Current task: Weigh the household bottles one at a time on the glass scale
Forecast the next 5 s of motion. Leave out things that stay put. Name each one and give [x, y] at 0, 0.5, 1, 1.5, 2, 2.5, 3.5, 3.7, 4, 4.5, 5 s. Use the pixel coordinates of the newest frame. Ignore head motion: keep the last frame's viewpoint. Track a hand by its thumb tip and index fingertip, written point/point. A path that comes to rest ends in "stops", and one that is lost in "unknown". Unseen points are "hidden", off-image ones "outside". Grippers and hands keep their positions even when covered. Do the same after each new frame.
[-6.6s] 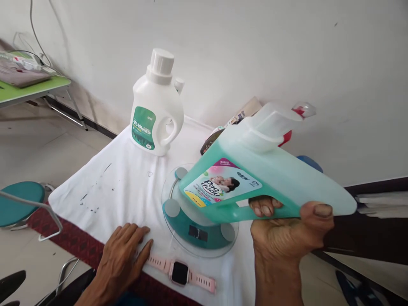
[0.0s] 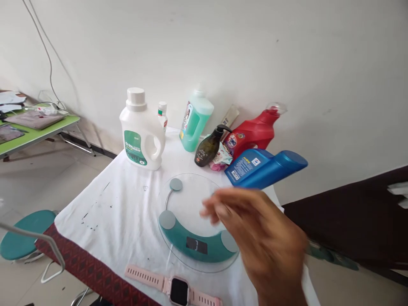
white detergent jug with green label: [142, 133] [143, 131] [167, 109] [236, 186] [228, 186] stops
right hand: [218, 209]/[214, 193] [145, 131]/[154, 141] [173, 110]/[187, 135] [258, 197]/[269, 231] [326, 239]/[263, 215] [284, 238]/[251, 227] [284, 230]/[250, 223] [280, 228]/[249, 222] [280, 228]/[249, 220] [277, 228]/[248, 221] [268, 226]/[244, 222]

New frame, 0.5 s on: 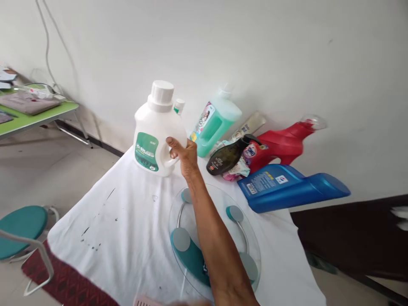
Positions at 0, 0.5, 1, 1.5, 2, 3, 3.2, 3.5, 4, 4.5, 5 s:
white detergent jug with green label: [159, 134] [206, 115] [293, 228] [275, 221] [275, 221] [275, 221] [275, 221] [275, 221] [275, 221] [275, 221] [252, 220]
right hand: [165, 136]/[171, 147] [230, 121]/[231, 153] [346, 261]/[342, 297] outside/[320, 265] [331, 285]/[277, 256] [326, 272]/[275, 250] [321, 268]/[274, 249] [319, 267]/[273, 247] [312, 264]/[271, 247] [301, 260]/[266, 248] outside/[311, 286]

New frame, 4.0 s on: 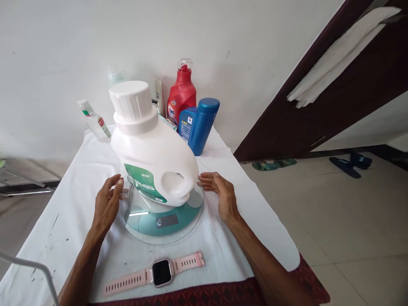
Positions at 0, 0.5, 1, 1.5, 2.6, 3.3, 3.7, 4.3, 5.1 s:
white detergent jug with green label: [152, 155] [152, 155] [149, 168] [210, 142] [233, 141] stops
small clear bottle with white cap: [96, 123] [96, 123] [96, 123] [96, 123] [96, 123] [97, 129] [111, 142] [148, 177] [149, 174]
left hand: [123, 178]/[122, 176] [119, 182]/[119, 182] [124, 187]/[124, 183] [126, 186]/[126, 180] [128, 189]/[127, 181] [130, 190]/[130, 180] [127, 190]/[129, 183] [125, 191]/[125, 182] [126, 188]/[126, 180]
right hand: [215, 171]/[200, 177] [210, 173]/[198, 180] [168, 181]/[170, 186] [246, 135]/[252, 170] [143, 144]/[152, 132] [86, 130]/[98, 125] unknown

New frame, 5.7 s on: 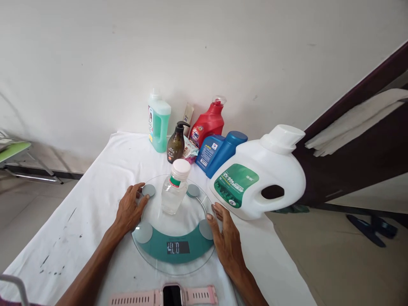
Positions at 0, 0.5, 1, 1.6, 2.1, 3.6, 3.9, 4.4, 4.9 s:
small clear bottle with white cap: [175, 188] [175, 188] [197, 167] [196, 156] [200, 152] stops
dark olive pump bottle: [177, 144] [177, 144] [177, 144] [177, 144] [175, 149] [183, 194] stops
right hand: [209, 214]/[212, 204] [183, 214]/[199, 184] [181, 172]/[196, 162] [188, 153]/[207, 145] [169, 133]/[181, 129] [217, 214]/[213, 206] [213, 210]/[211, 207] [212, 209]/[211, 208] [211, 217]/[215, 199]

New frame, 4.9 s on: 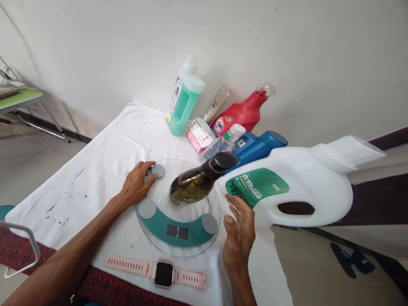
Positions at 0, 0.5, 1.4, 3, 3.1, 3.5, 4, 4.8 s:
green detergent jug: [184, 99] [184, 99] [184, 99] [185, 113] [192, 109] [236, 175] [220, 171] [244, 163]
dark olive pump bottle: [196, 182] [198, 184] [142, 96] [142, 92] stops
right hand: [225, 213]/[229, 196] [185, 177]/[205, 163] [136, 84]/[144, 81] [194, 84]/[198, 103] [204, 85]/[210, 109] [301, 187]/[307, 217] [301, 211]/[260, 208] [247, 219]/[227, 232]

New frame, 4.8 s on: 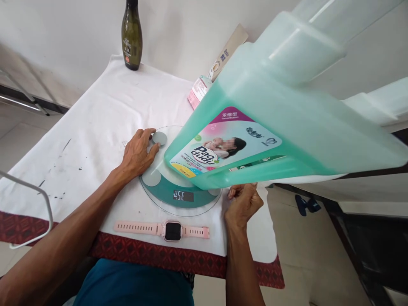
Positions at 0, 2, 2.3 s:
green detergent jug: [258, 123] hidden [180, 66]

